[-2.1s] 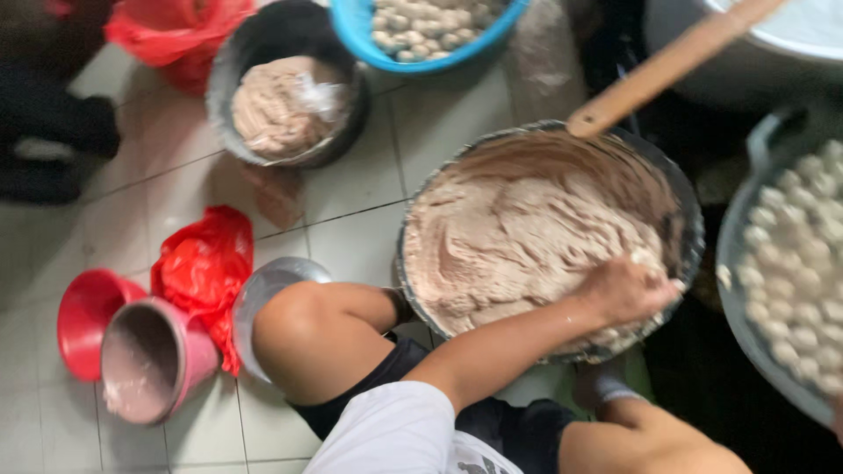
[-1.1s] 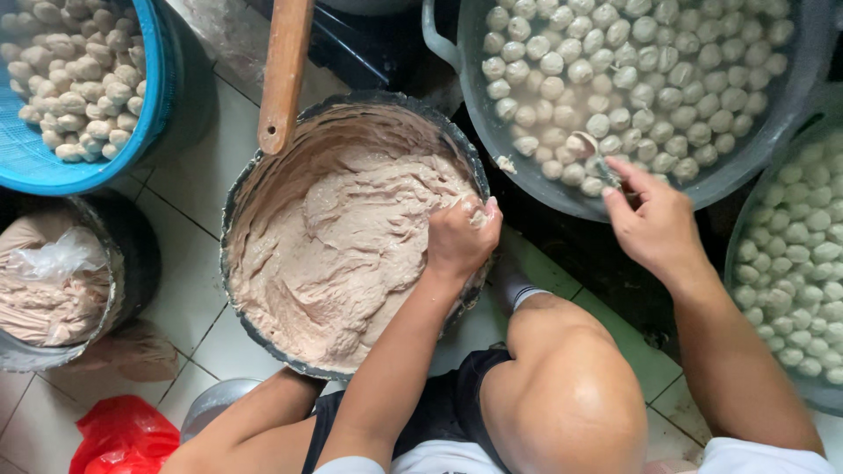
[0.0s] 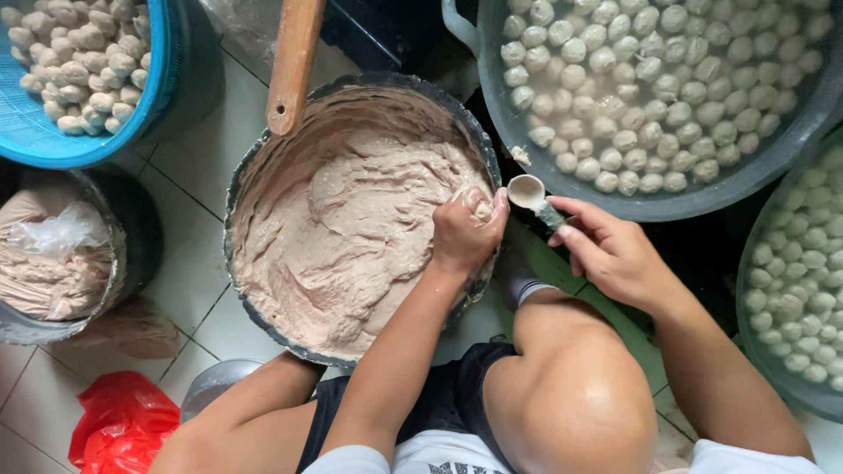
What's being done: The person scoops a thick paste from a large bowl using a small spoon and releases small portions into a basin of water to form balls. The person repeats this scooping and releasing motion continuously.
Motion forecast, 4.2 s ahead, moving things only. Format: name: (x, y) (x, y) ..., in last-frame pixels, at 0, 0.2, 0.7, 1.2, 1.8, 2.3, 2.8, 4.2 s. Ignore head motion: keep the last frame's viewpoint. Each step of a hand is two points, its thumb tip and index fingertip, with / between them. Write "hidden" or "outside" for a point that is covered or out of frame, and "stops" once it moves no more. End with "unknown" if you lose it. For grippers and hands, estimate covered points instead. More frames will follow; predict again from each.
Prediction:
small metal spoon with green wrapped handle: (536, 201) (517, 215) (604, 162) (513, 212) (566, 104) (510, 210) (554, 186) (557, 187)
left hand: (501, 197)/(485, 209) (502, 206)/(491, 206) (506, 193)/(491, 207) (508, 200)/(490, 196) (484, 176)/(474, 190) (504, 191)/(488, 196) (508, 184)/(494, 197) (503, 193)/(491, 207)
right hand: (567, 231)/(552, 204) (555, 237)/(538, 209) (601, 205)/(608, 170) (549, 223)/(527, 204) (570, 152)/(574, 132) (549, 227)/(532, 210) (577, 218)/(565, 186) (573, 225)/(563, 190)

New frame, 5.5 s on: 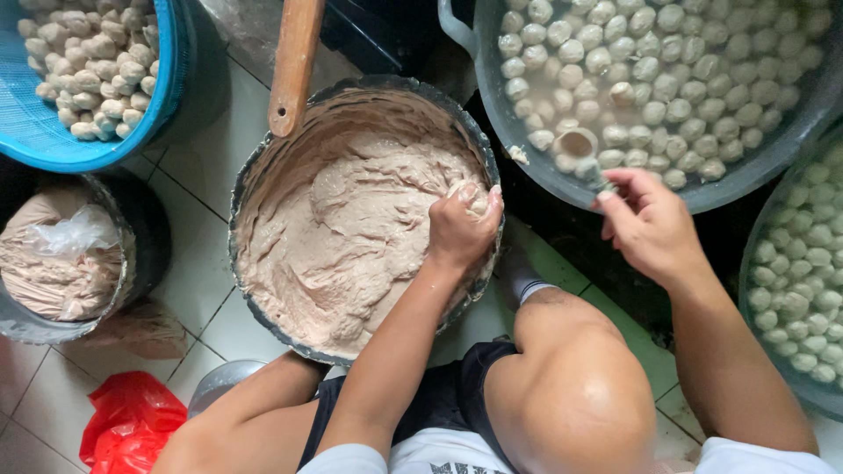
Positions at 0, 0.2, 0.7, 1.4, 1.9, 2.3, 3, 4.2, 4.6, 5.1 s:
small metal spoon with green wrapped handle: (585, 158) (524, 208) (602, 164) (582, 174) (526, 217) (577, 179) (537, 214) (585, 166) (528, 210) (528, 157)
left hand: (495, 192)/(483, 198) (502, 196)/(487, 204) (510, 192)/(495, 205) (507, 203)/(481, 201) (507, 206)/(494, 212) (510, 197)/(496, 213) (509, 208)/(482, 206) (504, 201)/(494, 212) (507, 200)/(498, 209) (473, 204)/(433, 180)
right hand: (600, 196)/(597, 174) (565, 228)/(550, 202) (601, 205)/(604, 174) (590, 213)/(588, 181) (563, 238)/(548, 213) (586, 220)/(582, 188) (568, 239)/(547, 218) (589, 211)/(591, 175) (562, 236)/(545, 208) (558, 174)/(530, 160)

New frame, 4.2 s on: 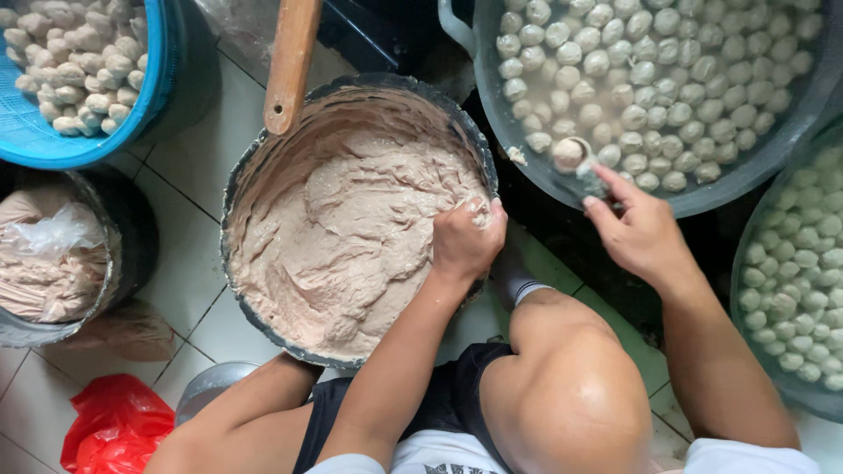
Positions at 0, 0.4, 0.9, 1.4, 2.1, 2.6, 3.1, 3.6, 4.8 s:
small metal spoon with green wrapped handle: (581, 167) (524, 210) (524, 158) (570, 68) (504, 187) (558, 110) (516, 168) (509, 184) (533, 144)
left hand: (500, 201)/(490, 212) (503, 200)/(494, 209) (468, 204)/(429, 180) (402, 109)/(340, 109) (485, 184)/(473, 183) (491, 172)/(477, 190) (490, 180)/(469, 183) (488, 182)/(475, 191) (488, 183)/(470, 181)
right hand: (585, 212)/(586, 176) (558, 237)/(541, 209) (554, 175)/(526, 161) (570, 100)/(580, 60) (536, 210)/(521, 183) (562, 159)/(558, 122) (545, 191)/(527, 161) (542, 199)/(523, 169) (553, 177)/(543, 142)

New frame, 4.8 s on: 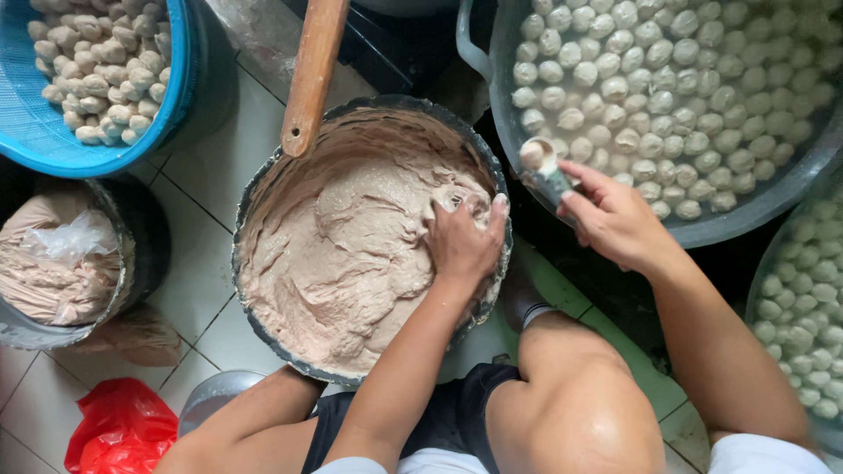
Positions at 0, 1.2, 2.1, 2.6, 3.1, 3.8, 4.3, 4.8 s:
small metal spoon with green wrapped handle: (547, 169) (558, 172) (528, 211) (546, 179) (515, 229) (579, 129) (519, 217) (548, 170)
left hand: (500, 205)/(482, 202) (503, 202)/(492, 216) (501, 215)/(491, 219) (502, 210)/(493, 223) (515, 217)/(501, 217) (474, 230)/(445, 219) (497, 210)/(484, 215) (500, 199)/(490, 213)
right hand: (566, 202)/(556, 166) (576, 204)/(567, 174) (560, 232)/(544, 200) (567, 219)/(556, 186) (551, 242)/(532, 222) (590, 172)/(598, 150) (555, 242)/(542, 218) (571, 209)/(567, 181)

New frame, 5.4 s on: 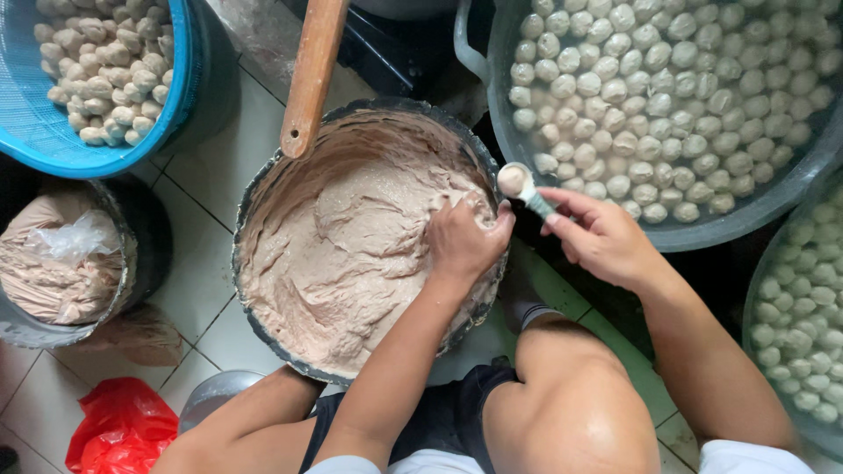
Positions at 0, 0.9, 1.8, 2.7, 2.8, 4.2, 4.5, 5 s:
small metal spoon with green wrapped handle: (526, 191) (511, 214) (538, 163) (505, 226) (512, 212) (552, 153) (507, 217) (565, 149)
left hand: (505, 211)/(480, 208) (499, 213)/(491, 211) (502, 215)/(480, 200) (502, 213)/(492, 215) (500, 207)/(491, 213) (493, 193)/(479, 206) (495, 208)/(486, 203) (498, 195)/(486, 210)
right hand: (556, 216)/(539, 189) (548, 238)/(528, 211) (558, 192)/(543, 162) (544, 243)/(529, 224) (548, 235)/(531, 215) (570, 179)/(571, 163) (546, 228)/(532, 211) (570, 195)/(569, 168)

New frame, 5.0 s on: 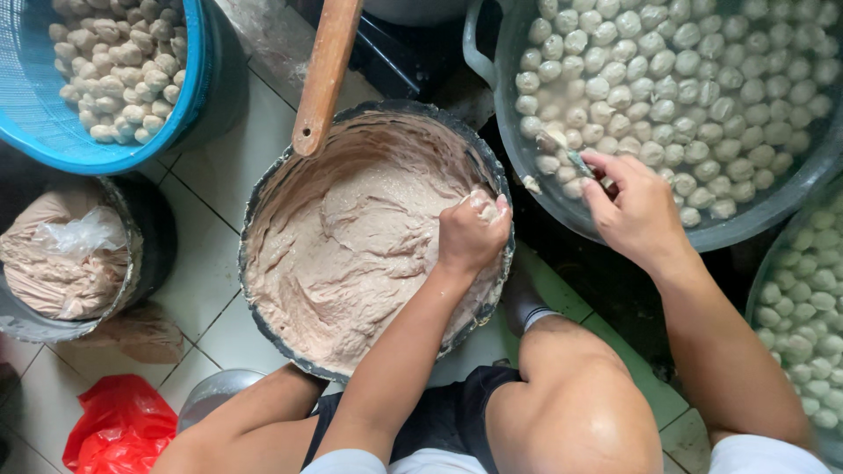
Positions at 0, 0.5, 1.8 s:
small metal spoon with green wrapped handle: (569, 154) (550, 213) (622, 211)
left hand: (503, 198)/(490, 213) (509, 214)/(489, 213) (518, 229)/(503, 241)
right hand: (573, 199)/(572, 172) (581, 239)/(570, 215) (618, 249)/(623, 215)

